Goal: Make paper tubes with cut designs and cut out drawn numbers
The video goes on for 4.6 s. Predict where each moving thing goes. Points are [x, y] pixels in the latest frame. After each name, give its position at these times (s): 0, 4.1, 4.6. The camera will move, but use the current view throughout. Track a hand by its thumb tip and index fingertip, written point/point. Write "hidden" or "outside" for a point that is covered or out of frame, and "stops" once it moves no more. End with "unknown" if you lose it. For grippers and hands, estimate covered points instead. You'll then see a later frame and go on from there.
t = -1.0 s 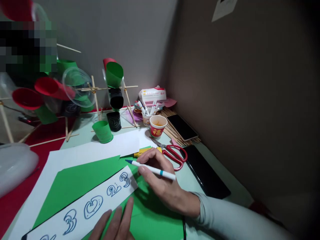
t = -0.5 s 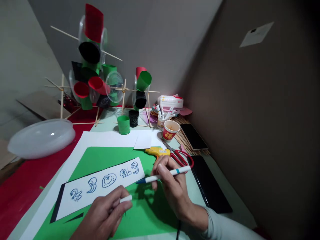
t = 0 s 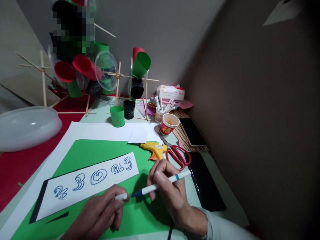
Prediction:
white marker with blue tip: [162, 183] [158, 105] hidden
left hand: [126, 195]/[126, 206] [128, 237]/outside [83, 195]/[90, 162]
right hand: [156, 171]/[158, 183] [154, 115]/[156, 107] [133, 179]/[125, 161]

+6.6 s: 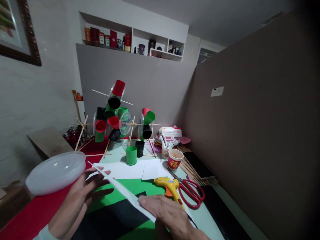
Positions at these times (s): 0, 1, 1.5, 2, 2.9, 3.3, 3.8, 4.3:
white paper strip with drawn numbers: [122, 191] [129, 229] [132, 233] [132, 222] [130, 236] [132, 236] outside [131, 239]
right hand: [152, 227]/[142, 202] [141, 214]/[142, 208] [141, 210]/[144, 202] [143, 209]/[150, 214] [141, 211]/[149, 215] [141, 212]/[151, 216] [143, 205]/[146, 215] [144, 207]/[147, 216]

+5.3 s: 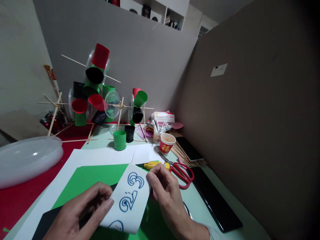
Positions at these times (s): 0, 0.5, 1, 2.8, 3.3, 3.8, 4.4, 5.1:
white paper strip with drawn numbers: [127, 199] [127, 203] [115, 228] [115, 223] [113, 211] [107, 219] [105, 222] [113, 225]
right hand: [146, 172]/[149, 182] [146, 178]/[150, 190] [134, 200]/[140, 212] [125, 217]/[134, 211] [129, 207]/[133, 207] [126, 216]/[133, 217] [120, 236]/[131, 226] [126, 208]/[132, 214]

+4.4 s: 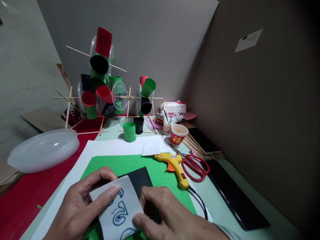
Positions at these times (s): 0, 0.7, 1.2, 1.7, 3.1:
white paper strip with drawn numbers: [118, 210] [127, 214] [128, 196] hidden [108, 212]
red-handled scissors: [190, 163] [190, 163] [190, 163] [183, 156] [154, 203]
left hand: [120, 182]/[114, 183] [134, 192]/[129, 193] unknown
right hand: [134, 224]/[144, 215] [139, 199]/[145, 205] [140, 191]/[145, 194] [182, 165]/[183, 161] outside/[149, 199]

